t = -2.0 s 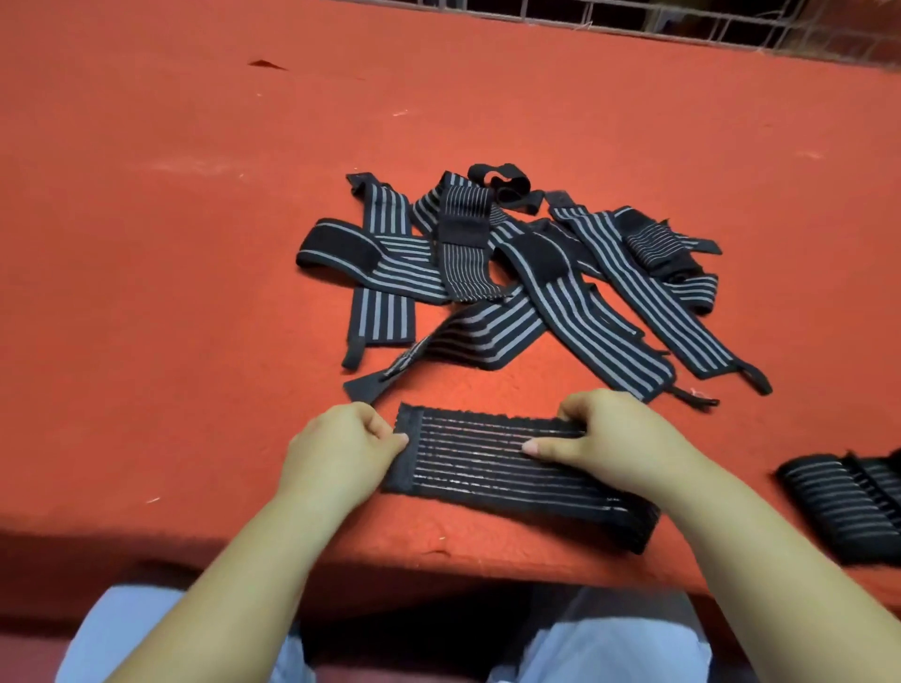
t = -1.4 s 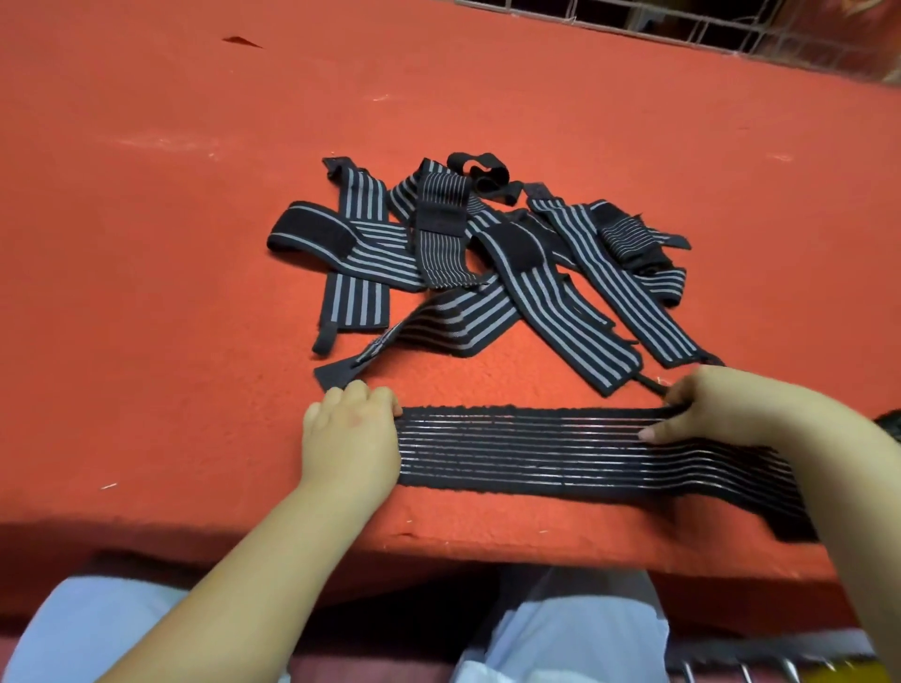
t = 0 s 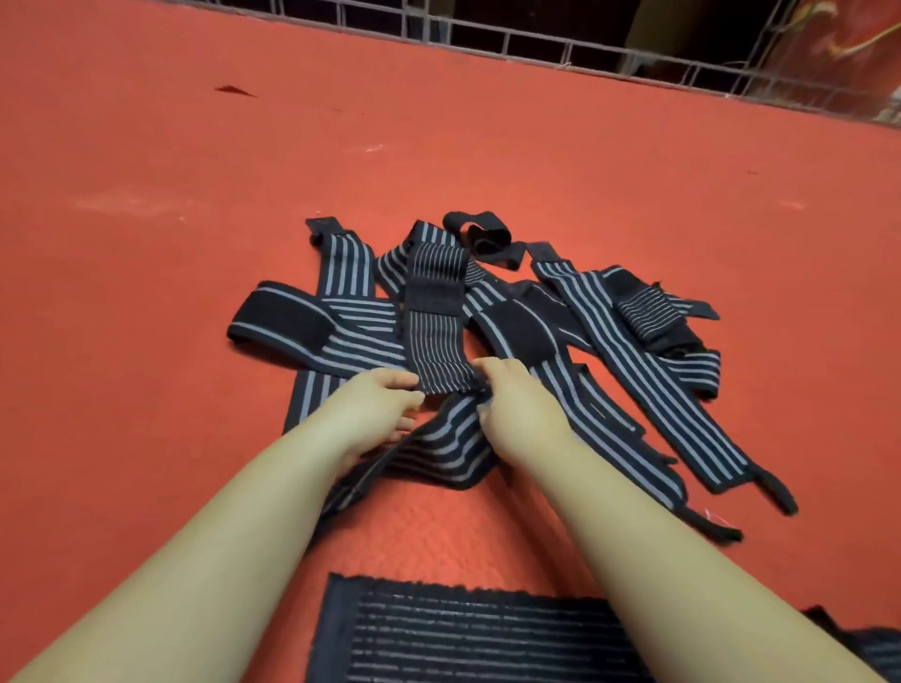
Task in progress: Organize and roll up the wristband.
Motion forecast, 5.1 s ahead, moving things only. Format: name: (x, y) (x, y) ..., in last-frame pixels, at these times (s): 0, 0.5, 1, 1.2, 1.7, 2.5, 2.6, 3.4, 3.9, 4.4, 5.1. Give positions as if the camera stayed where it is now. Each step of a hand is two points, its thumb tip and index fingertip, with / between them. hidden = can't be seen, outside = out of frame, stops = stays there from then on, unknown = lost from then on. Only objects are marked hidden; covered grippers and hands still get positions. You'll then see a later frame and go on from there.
black pinstriped wristband with velcro patch: (435, 303) (436, 291) (543, 401) (633, 423) outside outside outside outside outside outside outside
left hand: (422, 395)/(427, 376) (442, 325)/(455, 339) (538, 485)/(527, 444) (481, 534)/(462, 382) (504, 578)/(540, 557) (361, 647)/(372, 608) (357, 640)/(358, 610) (343, 622)/(321, 631) (335, 622)/(312, 642) (461, 635)/(471, 620) (598, 650)/(564, 642)
right hand: (490, 395)/(472, 359) (466, 324)/(459, 315) (592, 265)/(505, 242) (747, 310)/(683, 247) (609, 634)/(564, 657) (389, 609)/(439, 621) (383, 602)/(429, 612) (364, 588)/(414, 595) (498, 647)/(536, 626) (577, 634)/(617, 611) (749, 609)/(755, 573)

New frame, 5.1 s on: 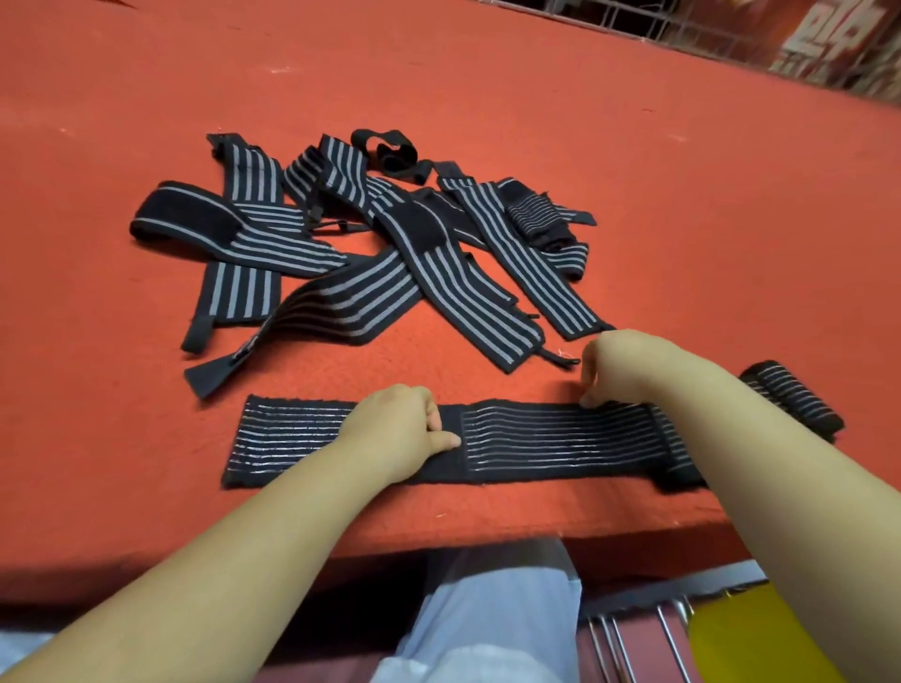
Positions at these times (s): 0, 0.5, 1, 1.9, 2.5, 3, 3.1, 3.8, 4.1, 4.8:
black pinstriped wristband with end tab: (673, 458) (654, 446) hidden hidden (383, 403) (369, 412) (379, 405) (392, 401) (382, 411) (391, 398)
black pinstriped wristband with velcro patch: (458, 442) (452, 455) (349, 564) (357, 507) (357, 516) (353, 518) (358, 517) (366, 503) (367, 489) (373, 506)
left hand: (462, 430)/(437, 428) (282, 430)/(231, 437) (323, 356)/(312, 364) (357, 399)/(363, 381) (364, 410)/(362, 371) (350, 427)/(348, 416) (359, 425)/(364, 393) (363, 417)/(370, 393) (354, 421)/(358, 405) (365, 423)/(367, 374)
right hand: (576, 402)/(585, 382) (374, 424)/(400, 400) (342, 476)/(352, 484) (402, 375)/(384, 408) (388, 418)/(395, 391) (373, 406)/(366, 402) (380, 416)/(379, 390) (386, 426)/(392, 394) (386, 403)/(382, 387) (386, 425)/(398, 376)

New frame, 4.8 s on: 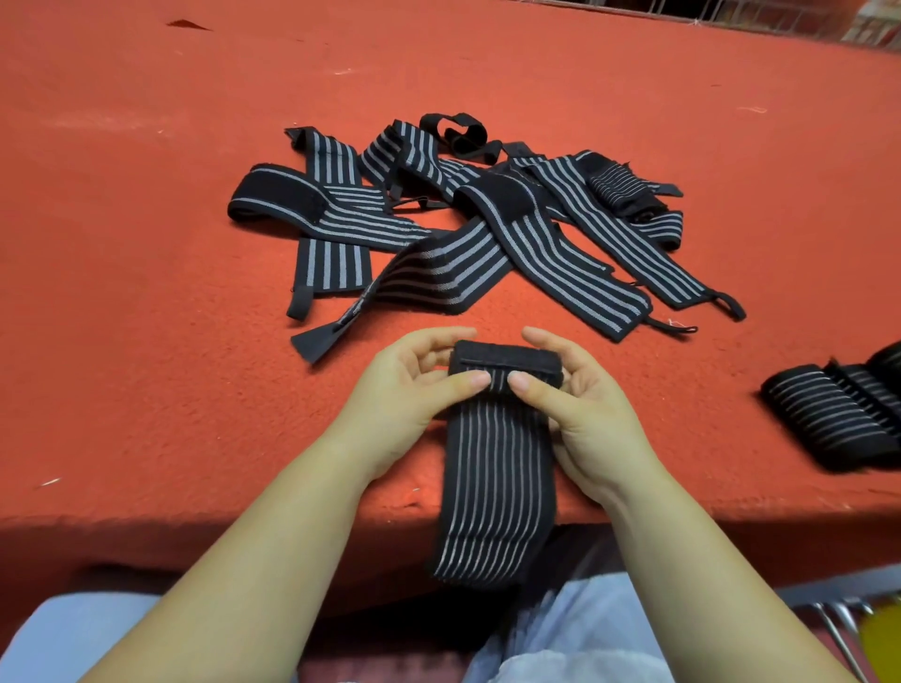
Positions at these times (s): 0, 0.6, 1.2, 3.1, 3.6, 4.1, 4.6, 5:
black pinstriped wristband with end tab: (505, 360) (498, 356) (495, 362) hidden (524, 347) (547, 329) (544, 289) (722, 274)
black pinstriped wristband with velcro patch: (498, 472) (495, 464) (496, 440) hidden hidden hidden hidden hidden
left hand: (485, 383)/(484, 332) (477, 386)/(482, 333) (482, 401)/(473, 325) unknown
right hand: (512, 382)/(515, 334) (499, 365)/(501, 359) (517, 350)/(491, 357) unknown

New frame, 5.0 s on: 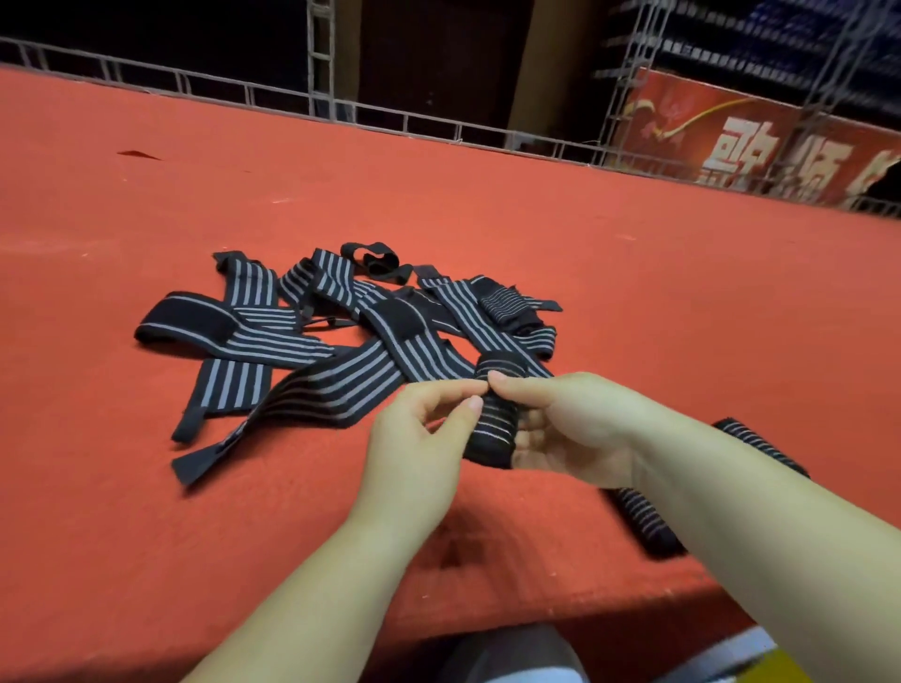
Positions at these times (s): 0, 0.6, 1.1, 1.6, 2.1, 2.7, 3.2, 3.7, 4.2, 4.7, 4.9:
black pinstriped wristband with end tab: (496, 408) (661, 427) (691, 473) (690, 482) stops
black pinstriped wristband with end tab: (505, 306) (505, 306) (505, 306) (505, 306) (505, 306) (505, 306) (505, 306) (505, 306) (505, 306) (508, 299) (478, 297)
left hand: (476, 401)/(490, 383) (648, 431)/(644, 435) (672, 467)/(667, 473) (634, 433)/(627, 438) (395, 327)/(394, 329) (297, 354)/(309, 358) (320, 356)/(317, 357) (344, 321)/(345, 326) (474, 307)/(480, 296) (509, 308)/(500, 313) (485, 299)/(495, 310)
right hand: (475, 381)/(473, 398) (646, 402)/(653, 423) (673, 439)/(691, 452) (657, 416)/(664, 413) (424, 360)/(428, 360) (333, 351)/(341, 339) (331, 352)/(339, 359) (363, 305)/(361, 305) (488, 317)/(496, 305) (511, 316)/(507, 325) (477, 311)/(471, 318)

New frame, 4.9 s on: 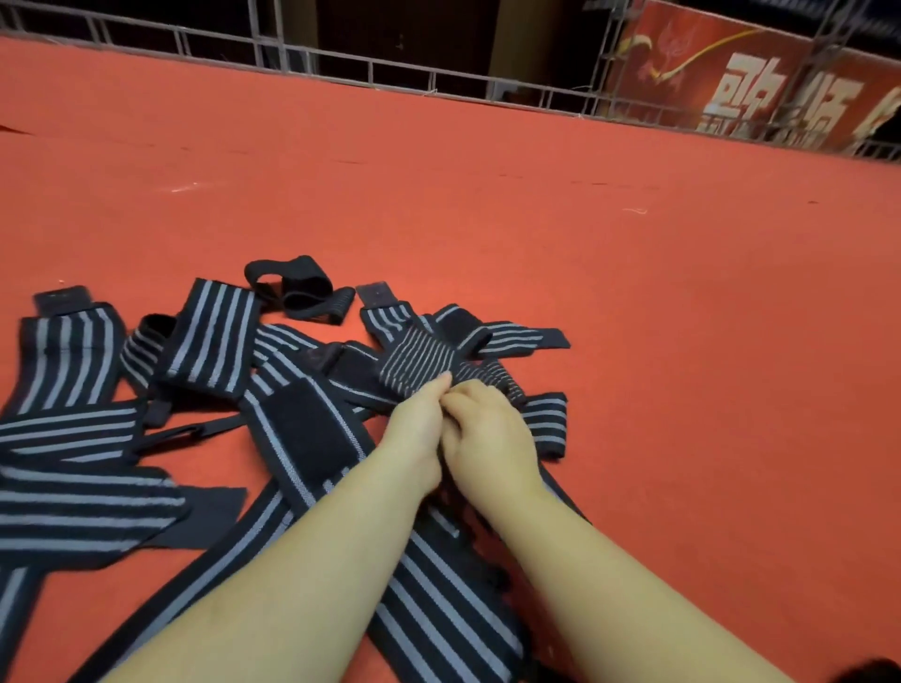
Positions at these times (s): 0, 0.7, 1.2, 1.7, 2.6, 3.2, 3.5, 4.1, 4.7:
black pinstriped wristband with end tab: (443, 366) outside hidden hidden hidden hidden hidden hidden hidden
left hand: (455, 375)/(473, 391) outside unknown
right hand: (439, 408)/(434, 407) outside/(381, 631) unknown

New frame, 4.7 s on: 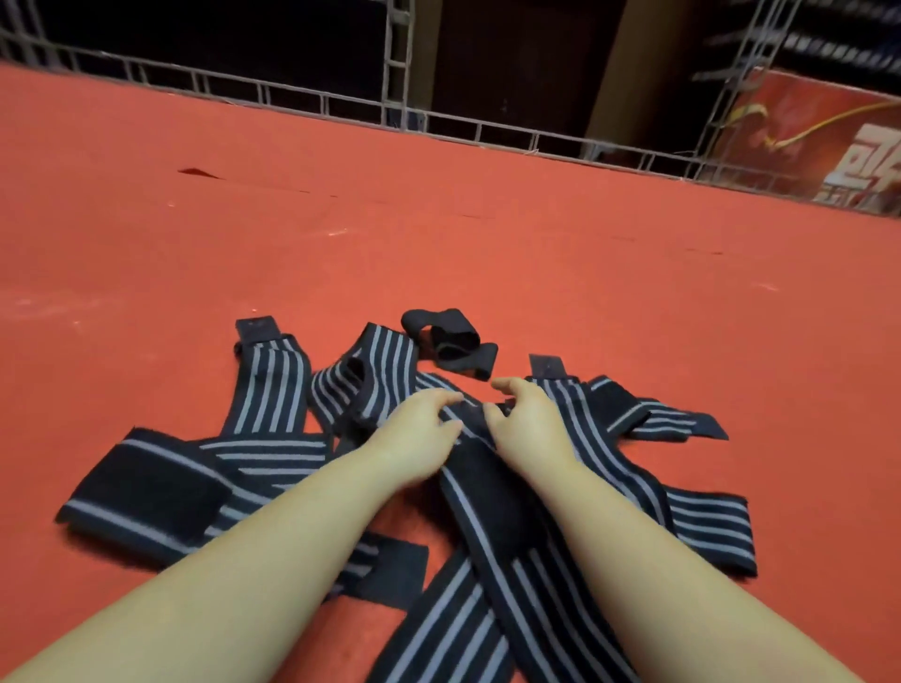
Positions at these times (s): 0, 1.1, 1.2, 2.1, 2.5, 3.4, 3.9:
black pinstriped wristband with velcro patch: (449, 341) (481, 321) (519, 311) hidden hidden hidden outside
left hand: (456, 413)/(462, 386) (473, 357)/(479, 312) (514, 351)/(527, 287) unknown
right hand: (490, 398)/(492, 375) (516, 348)/(507, 330) (546, 338)/(522, 334) unknown

